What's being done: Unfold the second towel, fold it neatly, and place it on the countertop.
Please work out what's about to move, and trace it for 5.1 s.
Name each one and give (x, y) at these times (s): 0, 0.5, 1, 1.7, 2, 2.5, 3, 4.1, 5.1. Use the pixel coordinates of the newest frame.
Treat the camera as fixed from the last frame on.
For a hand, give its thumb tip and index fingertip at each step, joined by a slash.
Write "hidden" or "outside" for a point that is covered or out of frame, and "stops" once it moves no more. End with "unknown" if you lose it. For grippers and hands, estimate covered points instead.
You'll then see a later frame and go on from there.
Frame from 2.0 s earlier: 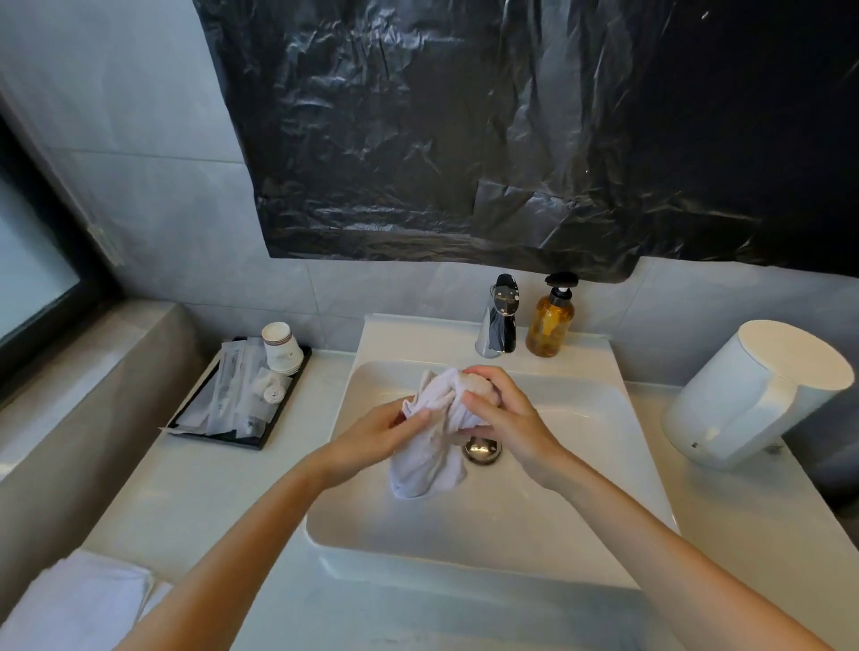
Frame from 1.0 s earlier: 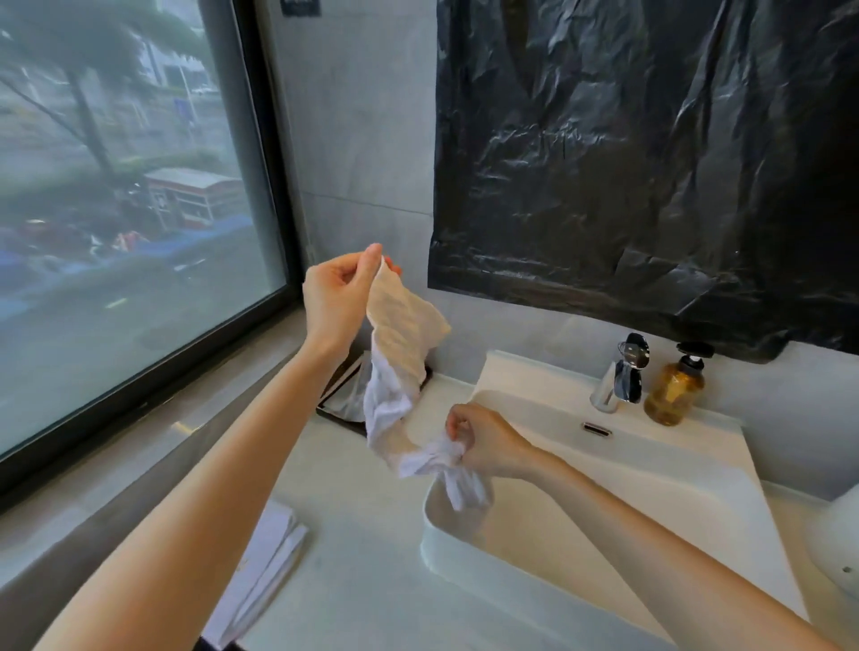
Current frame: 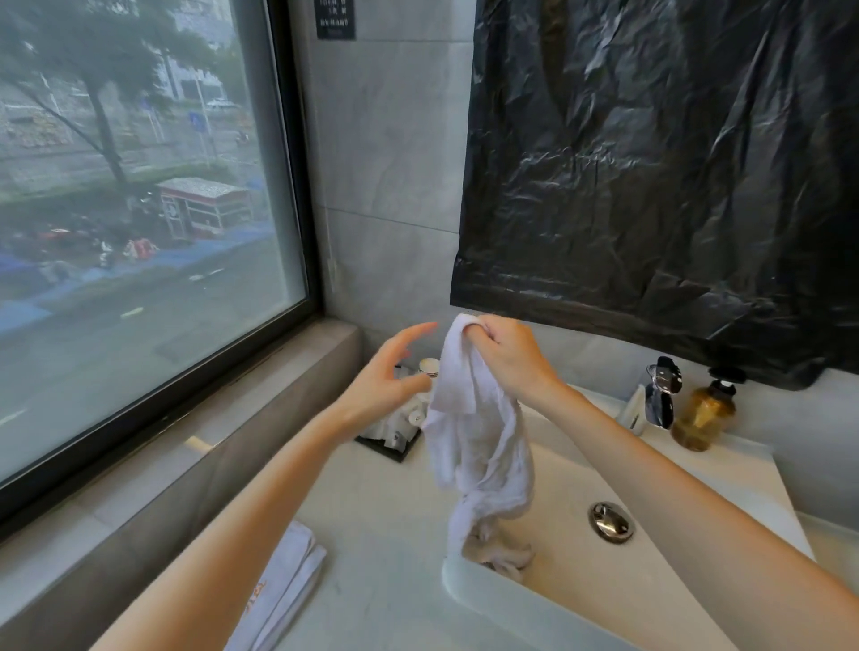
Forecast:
white hotel towel with orange lettering: (479, 436) (465, 428) (452, 428) (465, 406) (451, 398) (438, 398) (433, 414) (411, 470) (396, 465)
left hand: (436, 387)/(441, 330) (432, 323)/(444, 328) (397, 306)/(413, 307) (491, 351)/(479, 308) (439, 280)/(446, 281) (394, 277)/(404, 271) (357, 311)/(367, 304) (393, 379)/(399, 383) (380, 362)/(389, 378)
right hand: (471, 322)/(483, 352) (475, 358)/(479, 360) (514, 421)/(517, 399) (483, 289)/(491, 286) (489, 302)/(501, 305) (489, 364)/(481, 387) (502, 421)/(530, 432) (427, 431)/(404, 405) (396, 410)/(418, 413)

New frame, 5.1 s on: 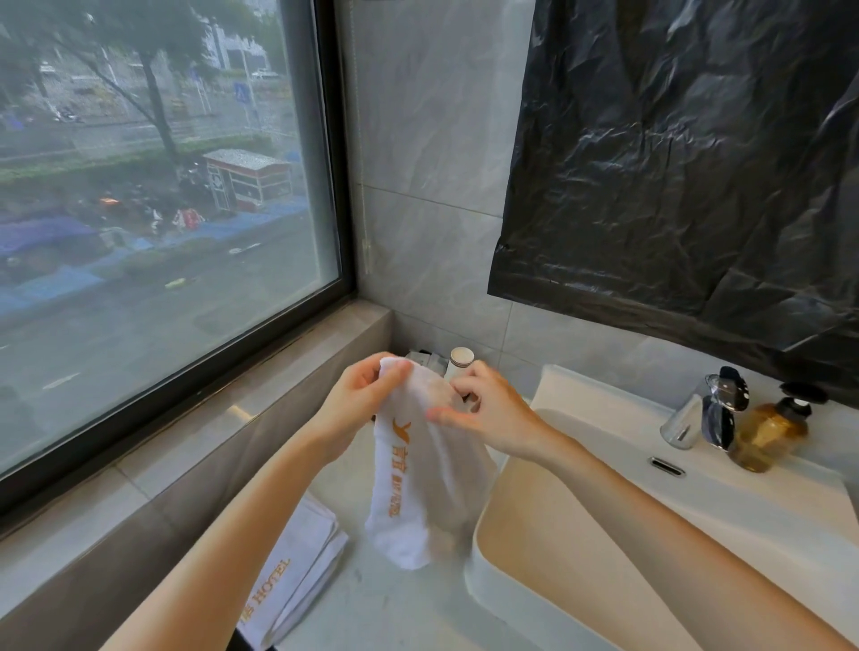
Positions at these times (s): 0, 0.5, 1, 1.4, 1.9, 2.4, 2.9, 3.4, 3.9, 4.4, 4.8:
white hotel towel with orange lettering: (423, 470) (380, 431) (388, 413) (360, 398) (337, 415) (319, 426) (343, 540) (335, 508) (355, 464) (323, 478) (283, 495)
left hand: (411, 359)/(419, 375) (365, 265)/(378, 291) (260, 271)/(274, 291) (224, 281)/(237, 302) (160, 314)/(179, 328) (172, 324)/(182, 346) (315, 369)/(310, 380) (326, 376)/(341, 383) (308, 458)/(304, 415) (301, 382)/(299, 370) (244, 390)/(227, 357)
right hand: (425, 410)/(449, 415) (429, 407)/(422, 404) (511, 350)/(507, 343) (488, 354)/(513, 354) (477, 284)/(482, 295) (474, 295)/(479, 324) (325, 357)/(335, 383) (325, 397)/(342, 376) (385, 334)/(366, 318) (386, 346)/(379, 318) (330, 392)/(321, 351)

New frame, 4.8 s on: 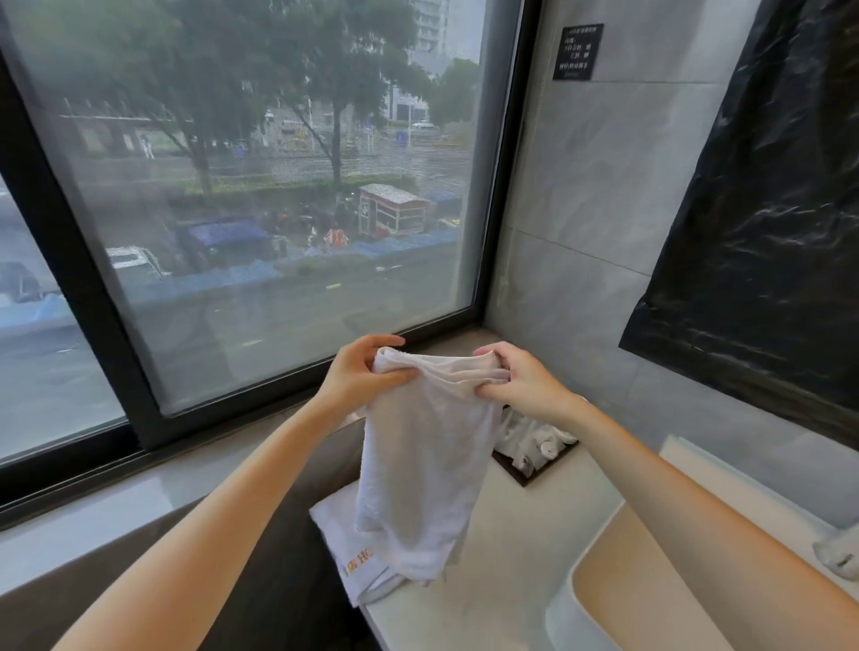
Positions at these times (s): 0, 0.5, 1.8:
white hotel towel with orange lettering: (424, 463) (369, 423) (371, 520)
left hand: (415, 371)/(407, 344) (363, 421)/(345, 388) (330, 529)/(320, 524)
right hand: (475, 391)/(473, 357) (427, 392)/(421, 385) (421, 512)/(413, 488)

